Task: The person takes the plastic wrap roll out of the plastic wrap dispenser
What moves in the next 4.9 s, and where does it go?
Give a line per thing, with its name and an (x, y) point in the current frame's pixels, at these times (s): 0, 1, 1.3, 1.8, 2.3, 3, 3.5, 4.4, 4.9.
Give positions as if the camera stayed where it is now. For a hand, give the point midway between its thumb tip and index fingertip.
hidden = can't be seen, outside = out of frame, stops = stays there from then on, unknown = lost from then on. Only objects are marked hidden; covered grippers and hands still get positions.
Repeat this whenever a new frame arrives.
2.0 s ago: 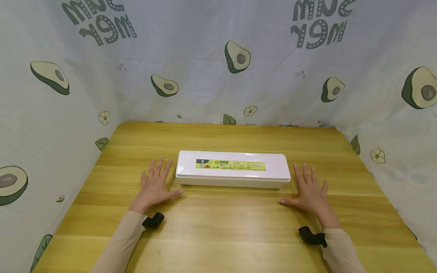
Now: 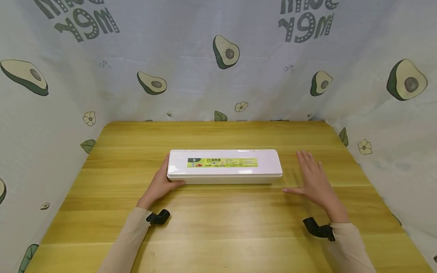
right hand: (300, 171) (293, 166) (291, 165) (285, 164) (281, 163) (272, 161) (266, 161) (254, 158) (251, 159)

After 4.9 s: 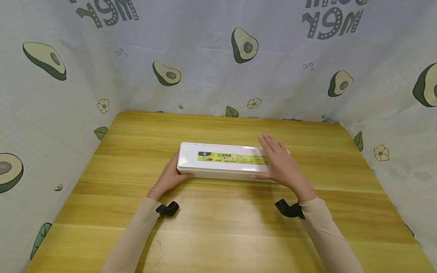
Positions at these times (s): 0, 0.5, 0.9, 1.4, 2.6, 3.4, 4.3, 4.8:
white dispenser lid with green label: (235, 159) (235, 159) (235, 159) (235, 159) (235, 158) (236, 158) (245, 155) (251, 155)
right hand: (264, 158) (258, 158) (249, 159) (243, 160) (231, 161) (231, 160) (239, 155) (245, 155)

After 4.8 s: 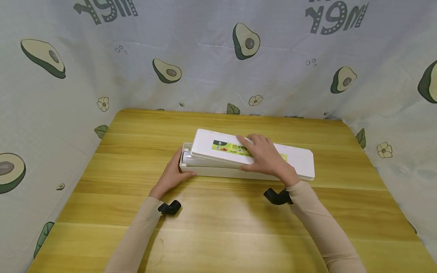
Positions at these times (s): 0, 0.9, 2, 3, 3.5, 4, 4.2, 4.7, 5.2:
white dispenser lid with green label: (253, 153) (264, 153) (280, 153) (305, 156) (314, 158) (323, 161) (327, 161) (335, 164) (340, 169)
right hand: (246, 153) (259, 151) (274, 149) (297, 150) (307, 150) (315, 151) (318, 150) (325, 152) (331, 156)

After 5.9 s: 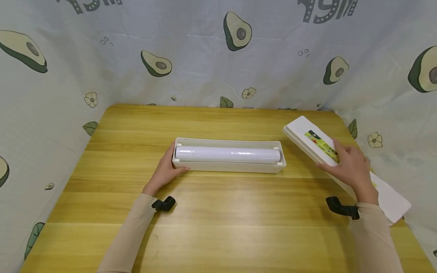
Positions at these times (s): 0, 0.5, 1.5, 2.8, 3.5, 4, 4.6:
white dispenser lid with green label: (343, 165) (348, 169) (360, 177) (364, 182) (369, 184) stops
right hand: (334, 151) (340, 153) (358, 163) (367, 168) (373, 171) (373, 174) (371, 176)

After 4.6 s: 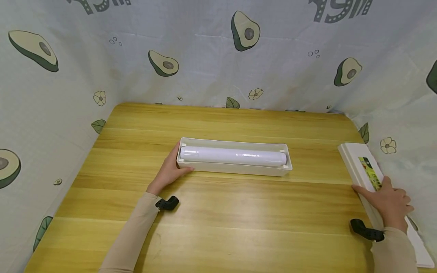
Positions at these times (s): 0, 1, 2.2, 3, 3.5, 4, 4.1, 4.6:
right hand: (383, 182) (381, 171) (366, 160) (354, 157) (345, 156) (337, 154) (335, 154) (328, 151)

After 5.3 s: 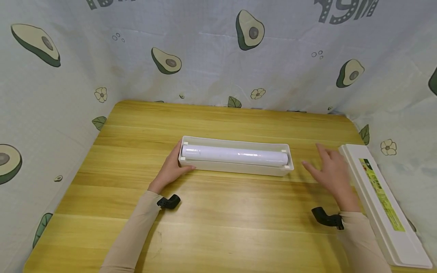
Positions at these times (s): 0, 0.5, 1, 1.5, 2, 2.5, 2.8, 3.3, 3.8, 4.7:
right hand: (320, 153) (307, 154) (301, 153) (294, 153) (290, 153) (285, 153) (281, 153) (275, 152) (270, 152) (259, 153)

